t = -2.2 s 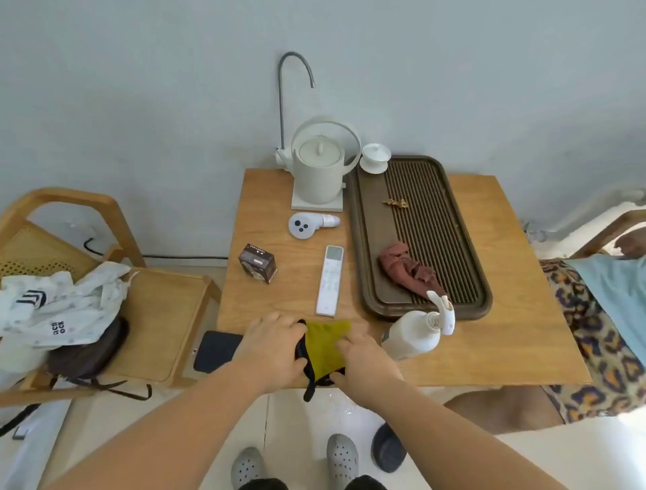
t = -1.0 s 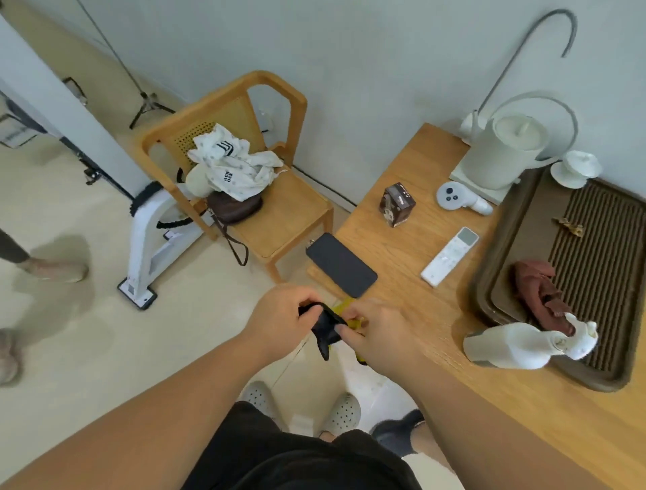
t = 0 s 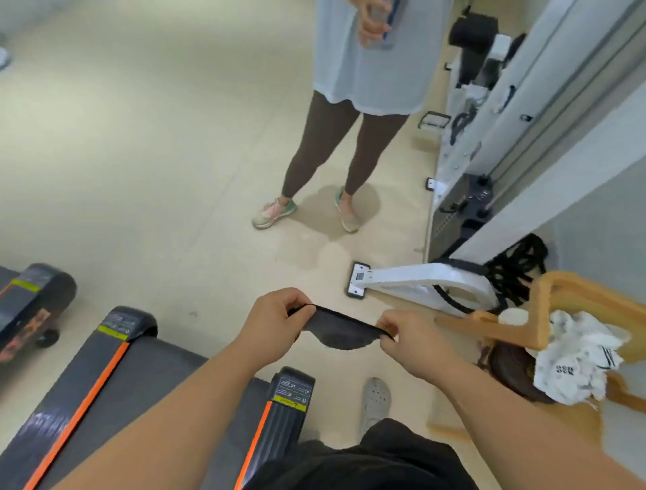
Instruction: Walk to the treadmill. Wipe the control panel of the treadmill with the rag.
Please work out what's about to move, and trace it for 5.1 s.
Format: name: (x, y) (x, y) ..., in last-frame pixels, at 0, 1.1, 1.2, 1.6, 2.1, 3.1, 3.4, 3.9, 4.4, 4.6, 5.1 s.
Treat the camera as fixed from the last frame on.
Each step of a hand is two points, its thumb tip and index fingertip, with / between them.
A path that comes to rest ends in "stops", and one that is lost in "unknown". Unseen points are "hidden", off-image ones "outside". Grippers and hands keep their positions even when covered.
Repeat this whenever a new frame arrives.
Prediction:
gray and yellow rag: (341, 329) (104, 235) (45, 239) outside outside hidden hidden hidden hidden hidden hidden
left hand: (306, 308)/(309, 318) (36, 277)/(42, 274) outside outside outside unknown
right hand: (384, 338)/(378, 338) (116, 190)/(115, 193) (67, 193)/(63, 194) outside outside unknown

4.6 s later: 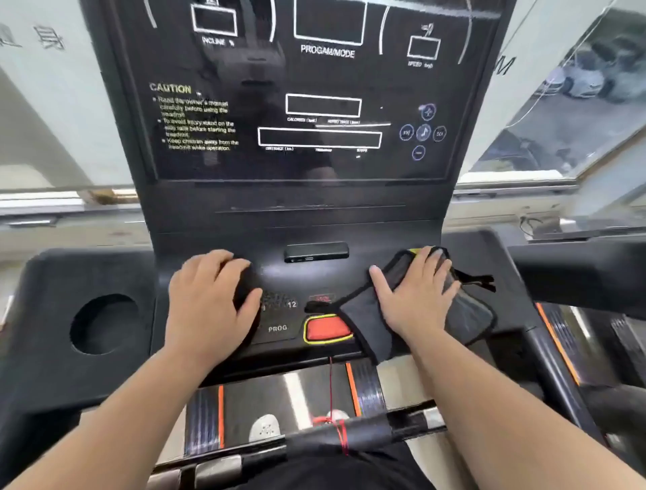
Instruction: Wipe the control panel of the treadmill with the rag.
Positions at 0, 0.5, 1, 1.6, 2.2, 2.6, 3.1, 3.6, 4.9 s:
gray and yellow rag: (409, 305) (402, 311) (388, 295) (403, 289) (418, 295) (402, 324) (391, 302) (428, 300) (445, 309)
left hand: (252, 293)/(238, 272) (272, 292)/(253, 268) (271, 295)/(251, 267) (270, 299)/(252, 268) (278, 303)/(253, 268) (279, 307)/(253, 268) (286, 306)/(254, 268) (286, 306)/(254, 269) (315, 309)/(255, 265)
right hand: (377, 266)/(429, 249) (358, 311)/(364, 272) (350, 278)/(367, 243) (363, 264)/(398, 233) (381, 270)/(410, 236) (364, 335)/(366, 295) (348, 287)/(373, 252) (384, 272)/(413, 245) (403, 291)/(423, 259)

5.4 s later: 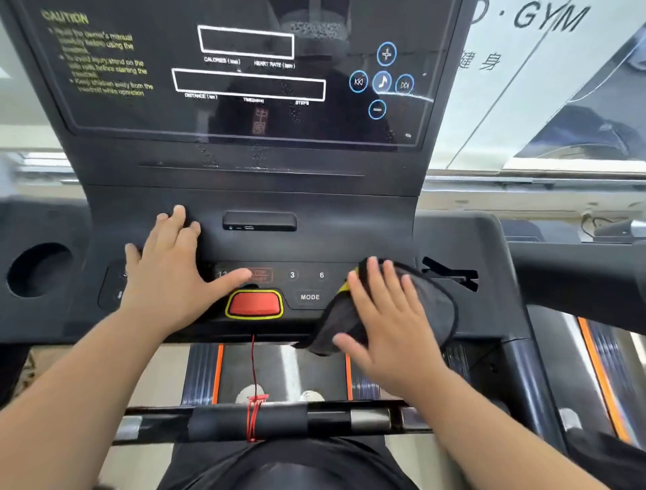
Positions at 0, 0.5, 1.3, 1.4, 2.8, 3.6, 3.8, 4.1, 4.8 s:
gray and yellow rag: (389, 310) (311, 304) (231, 301) (219, 316) (154, 304) (155, 301) (182, 285) (124, 283) (112, 298)
left hand: (252, 270)/(194, 227) (243, 269)/(196, 233) (102, 307)/(95, 241) (91, 300)/(90, 241) (68, 259)/(85, 231) (48, 248)/(82, 230) (45, 248)/(81, 231) (34, 245)/(71, 227) (42, 246)/(74, 235)
right hand: (336, 333)/(354, 278) (244, 316)/(271, 258) (145, 314)/(211, 250) (145, 356)/(188, 282) (83, 332)/(120, 267) (98, 350)/(106, 287) (133, 301)/(165, 246) (51, 297)/(86, 234) (26, 323)/(76, 250)

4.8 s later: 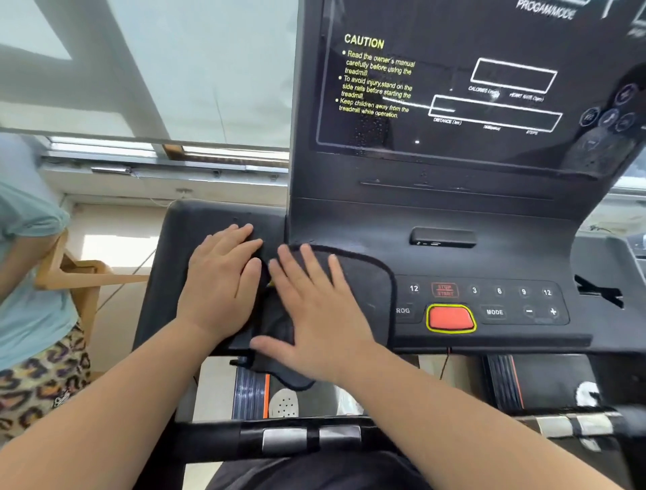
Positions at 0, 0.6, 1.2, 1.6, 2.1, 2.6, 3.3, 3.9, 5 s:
gray and yellow rag: (325, 311) (359, 317) (392, 315) (394, 318) (345, 313) (340, 295) (331, 308) (333, 307) (353, 248)
left hand: (253, 258)/(257, 245) (257, 257)/(258, 245) (262, 264)/(257, 246) (260, 262)/(257, 244) (245, 276)/(235, 245) (241, 272)/(236, 246) (241, 272)/(237, 245) (239, 271)/(235, 244) (299, 177)/(305, 141)
right hand: (255, 336)/(275, 261) (288, 316)/(329, 257) (325, 295)/(367, 256) (339, 336)/(359, 278) (280, 350)/(285, 276) (279, 308)/(284, 242) (271, 343)/(267, 278) (266, 334)/(275, 261) (326, 237)/(369, 173)

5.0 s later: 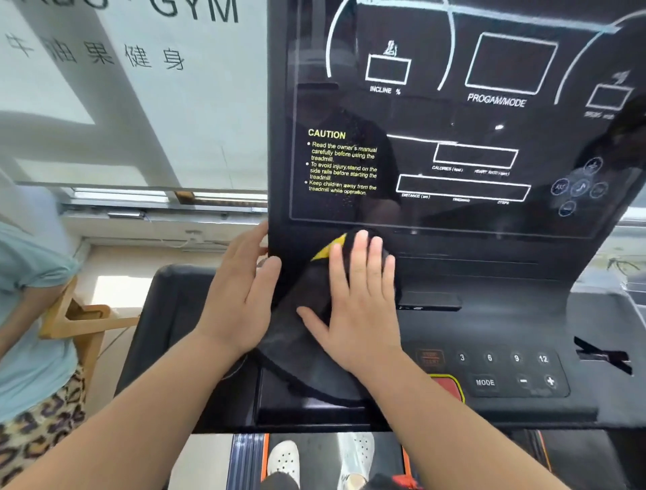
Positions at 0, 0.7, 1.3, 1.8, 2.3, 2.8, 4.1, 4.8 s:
gray and yellow rag: (331, 315) (337, 267) (381, 173) (398, 212) (357, 216) (403, 79) (398, 173) (421, 94)
left hand: (269, 256)/(277, 218) (255, 227)/(273, 224) (257, 213)/(269, 187) (262, 195)/(271, 165) (255, 184)/(272, 165) (253, 149)/(273, 119) (238, 126)/(275, 111) (253, 145)/(271, 124)
right hand: (305, 303)/(345, 241) (284, 280)/(295, 214) (319, 153)/(358, 73) (351, 200)/(385, 127) (312, 230)/(286, 177) (334, 75)/outside (351, 163)/(374, 74) (376, 46)/outside

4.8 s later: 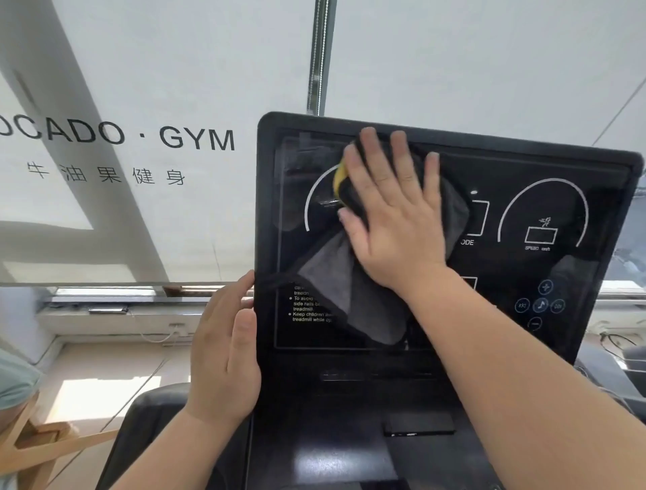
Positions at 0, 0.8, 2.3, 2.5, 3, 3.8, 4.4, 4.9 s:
gray and yellow rag: (386, 240) (366, 317) (369, 413) (397, 433) (410, 425) (499, 299) (562, 248) (558, 313)
left hand: (238, 301)/(256, 268) (242, 306)/(253, 271) (299, 427)/(271, 365) (319, 438)/(296, 371) (332, 440)/(311, 376) (427, 383)/(405, 314) (424, 366)/(410, 301) (430, 364)/(412, 302)
right hand: (344, 205)/(357, 146) (323, 317)/(323, 255) (309, 428)/(316, 366) (385, 420)/(396, 362) (345, 428)/(361, 362) (447, 296)/(462, 239) (516, 228)/(572, 167) (493, 310)/(515, 247)

